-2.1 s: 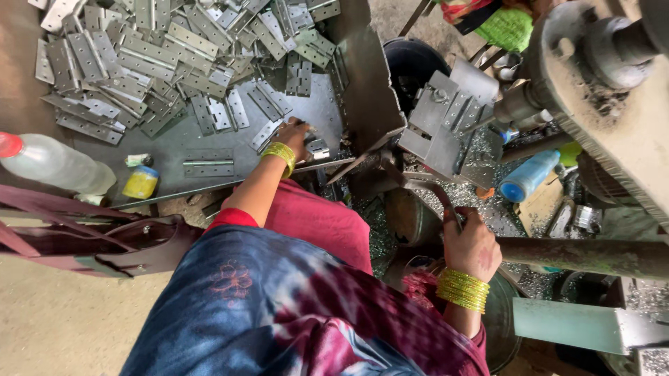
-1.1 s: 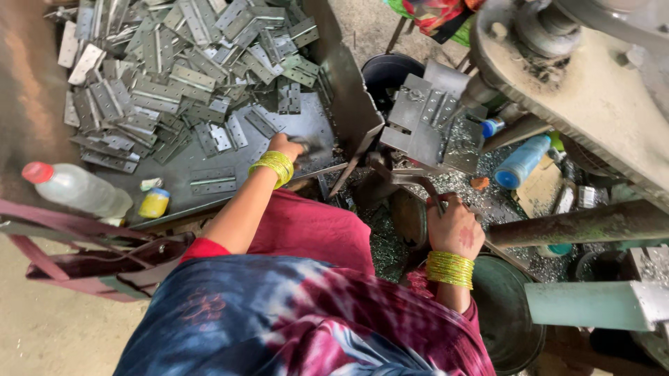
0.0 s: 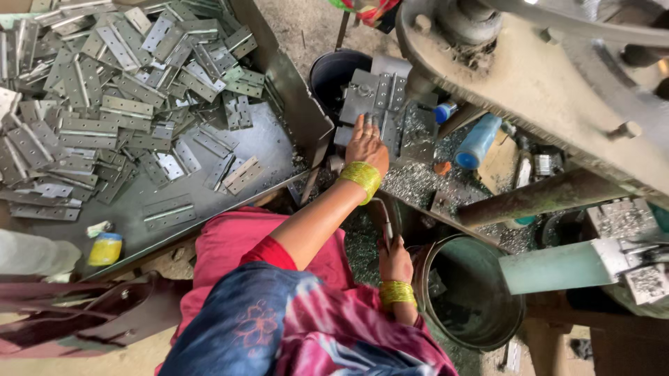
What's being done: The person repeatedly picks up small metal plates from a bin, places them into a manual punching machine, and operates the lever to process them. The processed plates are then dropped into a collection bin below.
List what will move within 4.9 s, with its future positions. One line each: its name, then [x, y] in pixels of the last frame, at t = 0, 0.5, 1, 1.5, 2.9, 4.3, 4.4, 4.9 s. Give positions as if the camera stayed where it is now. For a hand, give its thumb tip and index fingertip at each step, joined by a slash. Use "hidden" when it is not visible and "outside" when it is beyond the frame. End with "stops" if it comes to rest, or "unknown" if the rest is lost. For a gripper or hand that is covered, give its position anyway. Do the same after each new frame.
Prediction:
bent metal machine lever: [387, 228] [390, 226] [391, 223] [396, 217] [404, 197] [390, 222] [391, 221] [397, 218]
steel hinge plate: [391, 92] [393, 84] [395, 74] [397, 65] hidden hidden hidden hidden
steel hinge plate: [383, 126] [382, 117] [384, 108] [389, 98] [408, 148] [378, 127] [378, 117] [379, 102]
left hand: [379, 153]/[374, 142] [383, 140]/[381, 125] [377, 136]/[381, 127] [384, 124]/[384, 112] [387, 148]/[399, 139] [382, 138]/[380, 127] [380, 139]/[379, 133] [378, 134]/[376, 126]
right hand: [382, 241]/[398, 233] [382, 238]/[397, 239] [383, 237]/[395, 237] [389, 232]/[402, 234] [420, 176]/[424, 179] [383, 237]/[394, 236] [385, 233]/[398, 234] [387, 230]/[401, 231]

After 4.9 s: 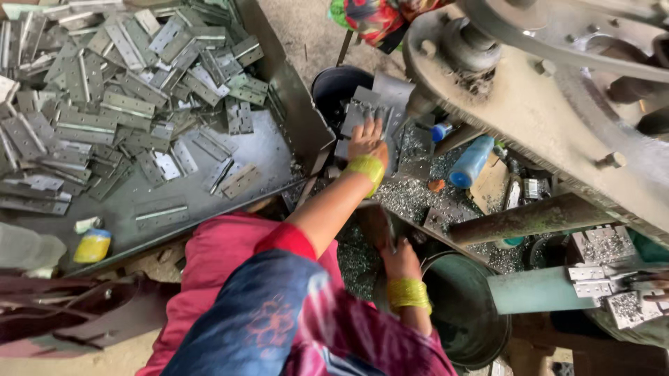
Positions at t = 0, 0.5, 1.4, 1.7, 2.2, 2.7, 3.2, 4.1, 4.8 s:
bent metal machine lever: [390, 232] [388, 230] [370, 219] [370, 219] [392, 222] [389, 219] [385, 238] [384, 240] [390, 229]
steel hinge plate: [378, 118] [385, 120] [388, 118] [388, 118] [388, 118] [388, 118] [391, 111] [397, 99] [397, 88]
steel hinge plate: [239, 181] [239, 181] [239, 181] [255, 174] [383, 161] [377, 150] [382, 144] [386, 130] [389, 119]
left hand: [375, 148]/[374, 141] [378, 146]/[377, 132] [306, 175]/[316, 162] [253, 170]/[246, 164] [392, 181]/[394, 171] [378, 169]/[375, 161] [380, 167]/[373, 162] [387, 154]/[386, 141] [382, 135]/[381, 125]
right hand: [379, 244]/[393, 245] [388, 239]/[400, 239] [421, 222]/[427, 218] [426, 183]/[432, 179] [402, 223]/[415, 214] [385, 236]/[404, 222] [378, 252]/[390, 253] [380, 253]/[391, 254] [388, 246]/[399, 249]

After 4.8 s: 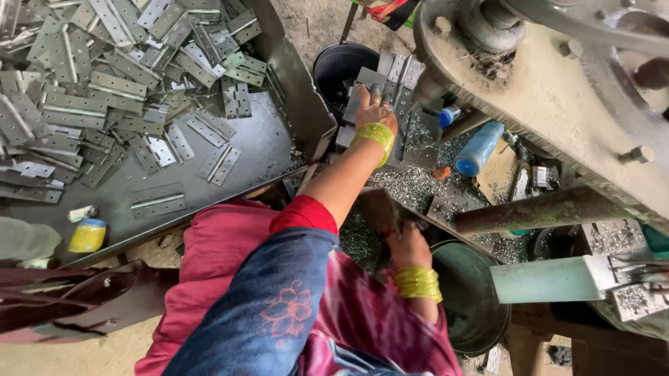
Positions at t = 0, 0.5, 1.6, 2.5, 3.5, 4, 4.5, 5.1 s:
bent metal machine lever: [393, 217] [395, 207] [383, 227] [387, 227] [405, 197] [405, 197] [397, 212] [384, 229]
steel hinge plate: [395, 102] [387, 138] [382, 126] [386, 107] [394, 103] [394, 103] [394, 103] [397, 94]
steel hinge plate: [219, 164] [219, 164] [219, 164] [219, 164] [223, 155] [252, 161] [389, 137] [384, 128]
left hand: [387, 118]/[386, 108] [369, 155]/[379, 139] [383, 148]/[382, 132] [385, 132]/[383, 122] [244, 166]/[219, 150] [257, 171]/[247, 163] [387, 143]/[383, 128] [381, 149]/[379, 138]
right hand: [390, 233]/[401, 236] [402, 207]/[423, 197] [373, 241]/[386, 243] [384, 240]/[392, 240] [434, 186]/[442, 186] [418, 196]/[429, 194] [392, 221]/[415, 211] [373, 246]/[386, 245]

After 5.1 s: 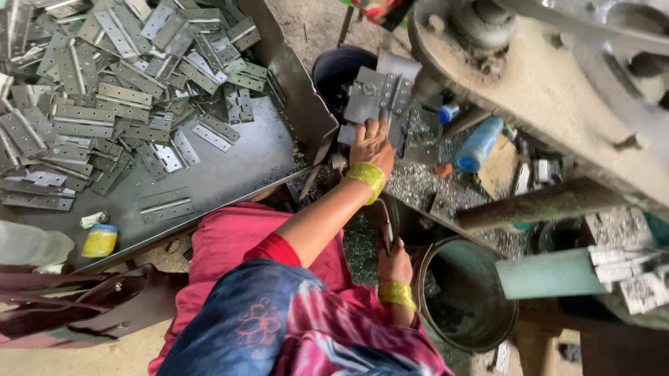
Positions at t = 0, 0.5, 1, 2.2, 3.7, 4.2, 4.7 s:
bent metal machine lever: [388, 228] [391, 226] [396, 220] [400, 201] [401, 217] [402, 213] [414, 183]
steel hinge plate: [396, 94] [400, 81] [400, 68] [400, 68] [400, 68] hidden hidden
steel hinge plate: [385, 127] [389, 116] [393, 102] [390, 141] [388, 99] [393, 99] [401, 105]
steel hinge plate: [215, 132] [215, 132] [215, 132] [215, 132] [215, 132] [215, 132] [239, 148]
left hand: [382, 149]/[380, 139] [384, 137]/[383, 126] [389, 131]/[389, 120] [383, 147]/[381, 140] [388, 134]/[385, 126] [388, 129]/[393, 116] [266, 159]/[252, 150]
right hand: [378, 246]/[391, 244] [381, 238]/[393, 238] [389, 235]/[402, 236] [407, 197]/[420, 190] [390, 233]/[399, 231] [398, 231]/[407, 234] [446, 167]/[449, 168]

